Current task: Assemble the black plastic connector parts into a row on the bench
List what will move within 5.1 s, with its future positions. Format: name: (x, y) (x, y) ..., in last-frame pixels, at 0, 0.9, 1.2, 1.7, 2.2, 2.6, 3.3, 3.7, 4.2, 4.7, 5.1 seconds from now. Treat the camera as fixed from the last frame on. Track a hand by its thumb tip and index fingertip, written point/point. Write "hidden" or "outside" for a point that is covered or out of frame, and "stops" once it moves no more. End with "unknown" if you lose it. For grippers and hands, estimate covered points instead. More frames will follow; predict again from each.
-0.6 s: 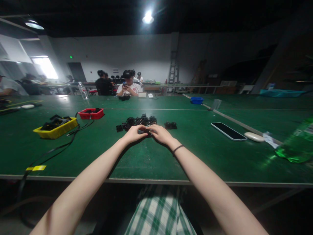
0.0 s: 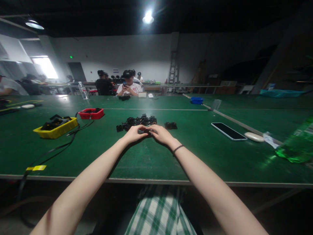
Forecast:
black plastic connector: (148, 131) (148, 132) (149, 132) (149, 132) (149, 132) (149, 131) (149, 131) (149, 131) (153, 130) (156, 129) (158, 128)
right hand: (150, 132)/(145, 130) (150, 132)/(145, 131) (151, 131)/(146, 130) (153, 131)/(146, 131) (153, 131)/(146, 131) (152, 132)/(147, 129) (150, 132)/(147, 131) (151, 131)/(149, 129) (154, 129)/(153, 127) (158, 128)/(156, 126) (160, 127)/(158, 125)

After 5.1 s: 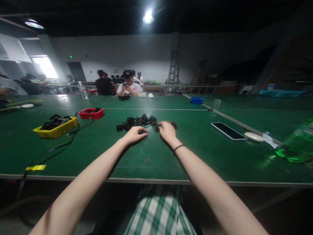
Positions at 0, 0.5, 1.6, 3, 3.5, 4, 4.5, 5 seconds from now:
right hand: (160, 127)/(158, 125) (163, 127)/(160, 125) (161, 127)/(157, 125) (168, 128)/(161, 119) (172, 128)/(166, 120) (171, 128)/(166, 121) (171, 128)/(166, 121) (167, 128)/(159, 124)

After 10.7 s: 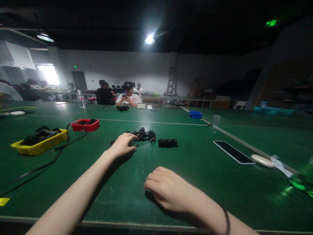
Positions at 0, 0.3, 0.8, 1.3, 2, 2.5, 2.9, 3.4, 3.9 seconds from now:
black plastic connector: hidden hidden hidden hidden (127, 142) (132, 144) (132, 145) (138, 148) (141, 148)
left hand: (135, 148)/(137, 139) (133, 144)/(134, 138) (128, 136)/(127, 137) (128, 144)/(127, 142) (130, 145)/(133, 139) (134, 148)/(139, 141) (133, 148)/(138, 142) (138, 151)/(144, 144) (139, 151)/(145, 146)
right hand: (149, 195)/(150, 195) (153, 179)/(155, 182) (158, 163)/(154, 165) (161, 160)/(157, 160) (159, 158)/(154, 157) (156, 152)/(152, 152) (157, 152)/(153, 151) (155, 154)/(152, 153) (155, 155)/(152, 155)

